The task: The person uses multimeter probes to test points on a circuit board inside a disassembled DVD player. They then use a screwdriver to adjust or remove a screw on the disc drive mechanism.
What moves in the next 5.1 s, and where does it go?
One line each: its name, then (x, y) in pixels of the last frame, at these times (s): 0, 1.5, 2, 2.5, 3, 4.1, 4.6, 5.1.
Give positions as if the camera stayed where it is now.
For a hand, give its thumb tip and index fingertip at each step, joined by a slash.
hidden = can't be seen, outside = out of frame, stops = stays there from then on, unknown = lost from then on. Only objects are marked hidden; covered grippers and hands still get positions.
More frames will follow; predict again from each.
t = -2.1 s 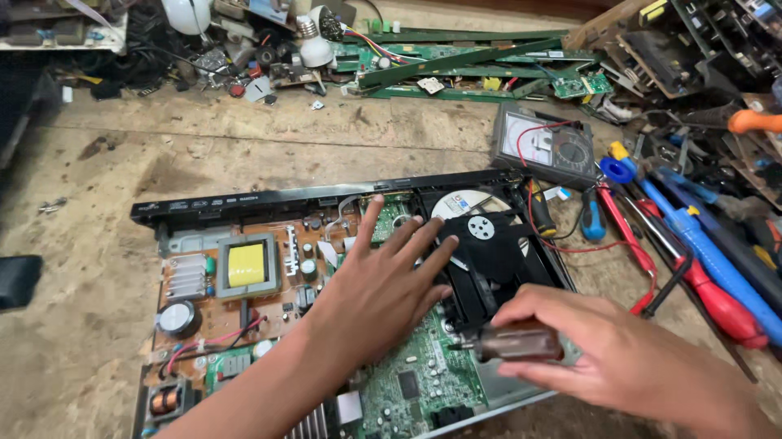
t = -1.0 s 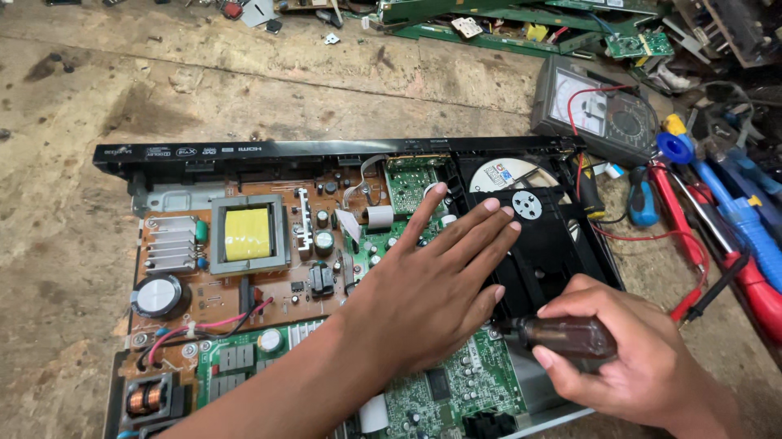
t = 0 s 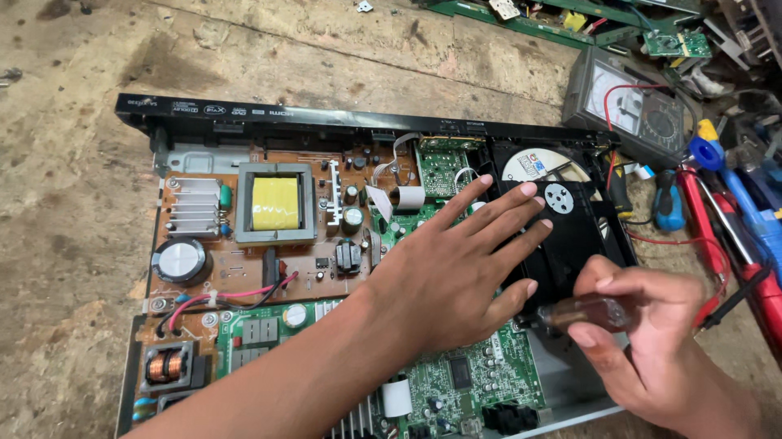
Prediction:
stubby brown-handled screwdriver: (584, 315) (589, 319) (586, 333) (546, 329) (561, 329) (565, 331) (563, 328) (560, 325)
left hand: (536, 289)/(551, 222) (547, 297)/(559, 222) (484, 248)/(500, 170) (471, 241)/(493, 166) (446, 209)/(445, 124) (451, 219)/(415, 104) (290, 155)/(258, 84) (268, 103)/(238, 104)
right hand: (587, 330)/(614, 288) (601, 334)/(603, 301) (554, 362)/(555, 328) (533, 351)/(552, 332) (540, 347)/(575, 325) (569, 355)/(539, 341) (550, 350)/(563, 326) (539, 354)/(565, 316)

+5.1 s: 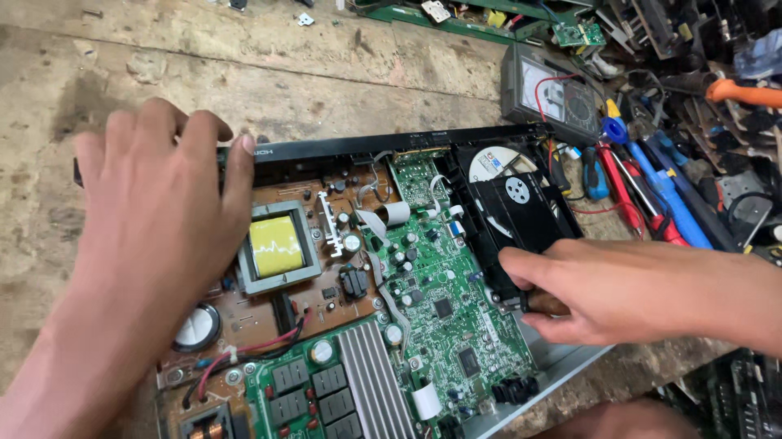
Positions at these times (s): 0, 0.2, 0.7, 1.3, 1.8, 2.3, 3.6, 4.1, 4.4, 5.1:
stubby brown-handled screwdriver: (542, 302) (548, 304) (546, 315) (532, 304) (545, 301) (557, 281) (539, 298) (543, 298) (536, 292) (590, 259)
left hand: (250, 146)/(209, 147) (237, 130)/(207, 136) (203, 126)/(181, 116) (203, 128)/(184, 122) (201, 133)/(183, 122) (200, 134)/(185, 138) (218, 141)/(193, 122) (220, 139)/(195, 123) (217, 138)/(193, 119) (174, 141)/(163, 113)
right hand: (530, 330)/(545, 294) (536, 326)/(549, 295) (546, 326)/(534, 301) (532, 335)/(544, 317) (531, 327)/(552, 308) (550, 286)/(550, 275) (573, 320)/(570, 285) (601, 308)/(579, 288) (594, 309)/(595, 297) (680, 235)/(670, 222)

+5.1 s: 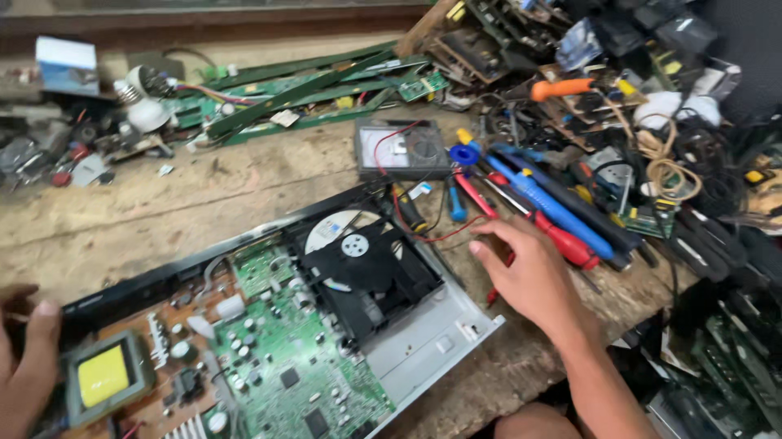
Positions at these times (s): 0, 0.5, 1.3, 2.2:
stubby brown-handled screwdriver: (439, 283) (477, 255) stops
long red-handled screwdriver: (544, 224) (544, 222) outside (472, 25)
left hand: (45, 306)/(37, 288) (197, 281)/(182, 245) (549, 348)/(515, 239) (336, 354)/(340, 311)
right hand: (477, 244)/(474, 233) (575, 259)/(600, 243) unknown

